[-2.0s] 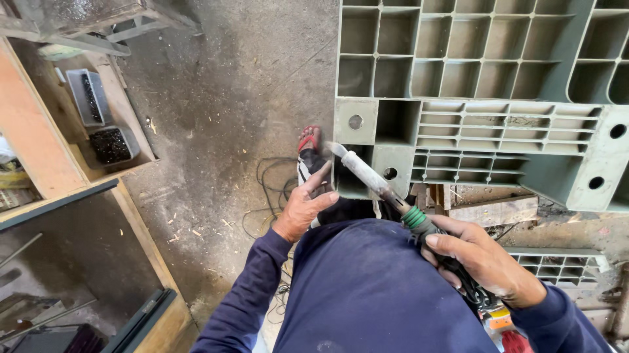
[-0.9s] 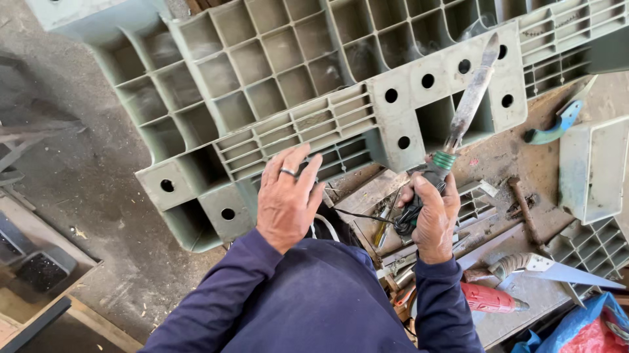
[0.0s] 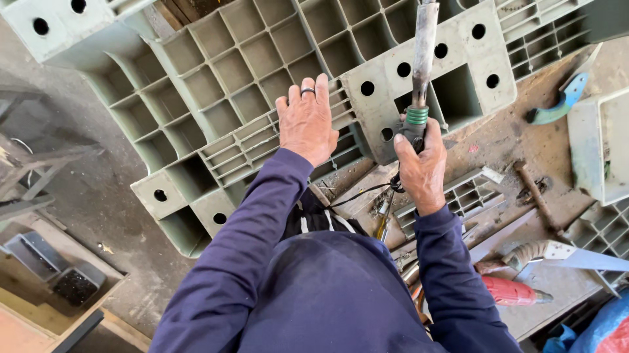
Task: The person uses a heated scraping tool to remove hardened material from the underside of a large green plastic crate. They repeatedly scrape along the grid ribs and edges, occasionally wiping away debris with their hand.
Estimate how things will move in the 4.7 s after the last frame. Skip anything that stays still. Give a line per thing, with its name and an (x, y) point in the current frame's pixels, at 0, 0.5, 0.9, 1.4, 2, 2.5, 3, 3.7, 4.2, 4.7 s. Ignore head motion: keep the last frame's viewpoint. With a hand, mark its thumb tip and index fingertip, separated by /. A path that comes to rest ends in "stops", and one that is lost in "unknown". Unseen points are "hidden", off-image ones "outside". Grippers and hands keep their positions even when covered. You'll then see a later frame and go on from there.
soldering iron with green and black handle: (419, 96) (414, 93) (412, 99) (366, 120) (359, 132) (492, 147) (475, 191) (422, 241) (476, 203) (471, 182)
large green plastic pallet crate: (314, 49) (302, 39) (309, 11) (292, 21) (306, 42) (359, 30) (369, 36) (293, 60) (299, 64) (288, 68)
left hand: (332, 135)/(320, 76) (331, 131)/(323, 78) (321, 132)/(317, 83) (290, 137)/(292, 88) (281, 145)/(283, 94) (495, 80)/(497, 47) (514, 83)/(468, 85) (416, 136)/(392, 141) (403, 134)/(394, 134) (400, 131)/(384, 138)
right hand: (401, 136)/(409, 119) (395, 132)/(411, 114) (390, 137)/(407, 122) (348, 157)/(364, 142) (344, 164)/(349, 150) (461, 162)/(469, 155) (452, 206)/(456, 196) (393, 255)/(399, 248) (487, 238)/(499, 213) (489, 214)/(494, 186)

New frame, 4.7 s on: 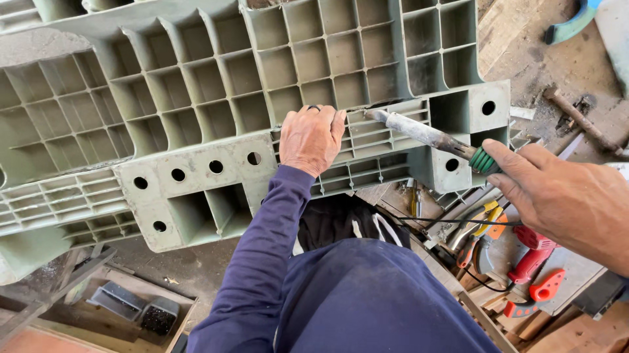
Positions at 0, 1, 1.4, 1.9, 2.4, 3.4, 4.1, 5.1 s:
soldering iron with green and black handle: (457, 148) (433, 158) (429, 154) (442, 136) (437, 100) (436, 102) (447, 140) (417, 174)
left hand: (346, 111)/(331, 124) (338, 117)/(330, 122) (337, 120)/(330, 125) (339, 121)/(333, 126) (339, 120)/(331, 128) (337, 121)/(329, 130) (338, 122)/(329, 132) (337, 127)/(329, 133)
right hand: (493, 185)/(491, 143) (457, 205)/(466, 154) (453, 197)/(460, 152) (482, 168)/(479, 123) (480, 113)/(457, 74) (480, 110)/(466, 72) (487, 180)/(479, 123) (433, 222)/(440, 168)

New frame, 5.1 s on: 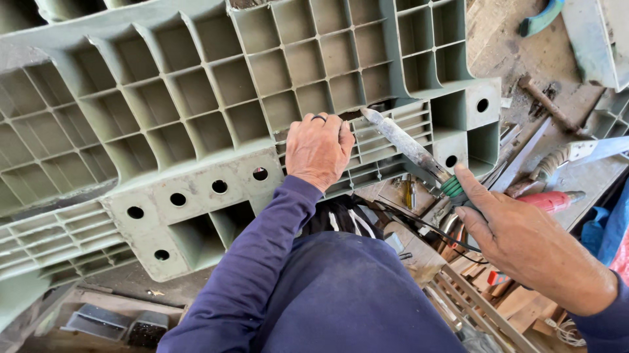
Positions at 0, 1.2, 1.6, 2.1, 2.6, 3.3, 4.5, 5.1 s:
soldering iron with green and black handle: (435, 170) (456, 158) (442, 184) (443, 181) (437, 180) (440, 176) (462, 142) (462, 136)
right hand: (457, 216)/(457, 163) (507, 219)/(495, 163) (470, 236)/(472, 191) (469, 238)/(478, 185) (459, 238)/(473, 182) (465, 232)/(478, 179) (517, 182)/(497, 133) (517, 174)/(498, 126)

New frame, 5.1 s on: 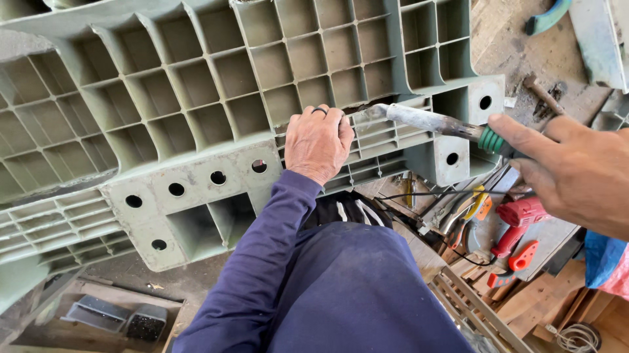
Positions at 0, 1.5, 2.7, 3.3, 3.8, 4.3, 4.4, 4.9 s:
soldering iron with green and black handle: (465, 130) (430, 132) (275, 179) (293, 170) (297, 164) (295, 167) (294, 166) (284, 156)
left hand: (349, 115)/(342, 118) (358, 182)/(360, 175) (250, 215)/(224, 202) (276, 205)/(246, 189) (285, 199)/(241, 197) (281, 203)/(237, 199) (278, 204)/(231, 200) (267, 186)/(226, 177)
right hand: (519, 170)/(501, 121) (470, 179)/(461, 122) (428, 95)/(434, 73) (428, 94)/(430, 74) (429, 93)/(430, 72) (429, 93)/(430, 71) (429, 93)/(431, 72) (409, 104)/(414, 83)

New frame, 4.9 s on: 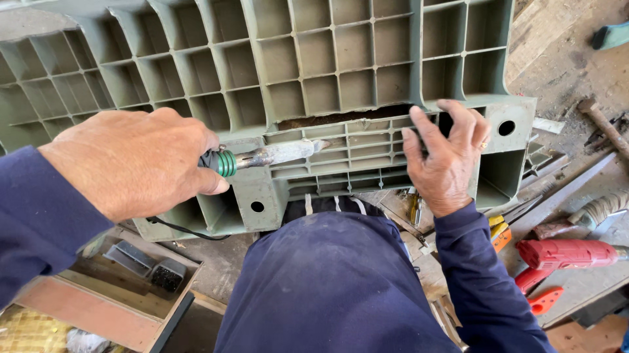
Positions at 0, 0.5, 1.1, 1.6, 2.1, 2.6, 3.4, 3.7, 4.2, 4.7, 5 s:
soldering iron with green and black handle: (250, 159) (249, 160) (261, 178) (269, 176) (262, 163) (243, 159) (243, 160) (250, 157) (250, 158) (267, 163) (254, 166)
left hand: (222, 187)/(189, 171) (222, 193)/(177, 182) (238, 217)/(199, 204) (249, 214)/(202, 208) (240, 191)/(193, 176) (215, 191)/(171, 174) (210, 193)/(168, 176) (223, 184)/(185, 169) (226, 182)/(194, 169) (247, 199)/(197, 187) (230, 204)/(177, 195)
right hand: (403, 120)/(409, 97) (371, 117)/(368, 88) (373, 121)/(373, 94) (371, 120)/(374, 88) (366, 117)/(370, 82) (364, 112)/(366, 76) (369, 121)/(370, 92) (365, 114)/(367, 81) (366, 118)/(369, 86) (374, 132)/(377, 106) (374, 131)/(375, 104)

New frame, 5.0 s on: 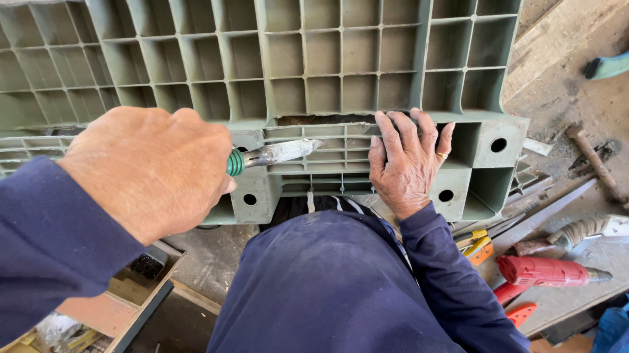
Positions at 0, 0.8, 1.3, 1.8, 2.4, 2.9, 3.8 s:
soldering iron with green and black handle: (255, 158) (246, 159) (256, 160) (264, 161) (270, 161) (274, 154) (245, 164)
left hand: (228, 193)/(176, 180) (214, 184)/(161, 184) (232, 183)/(185, 179) (240, 186)/(185, 187) (252, 185)/(205, 184) (251, 184)/(201, 169) (199, 203)/(171, 179)
right hand: (374, 135)/(378, 110) (371, 130)/(375, 102) (366, 123)/(371, 95) stops

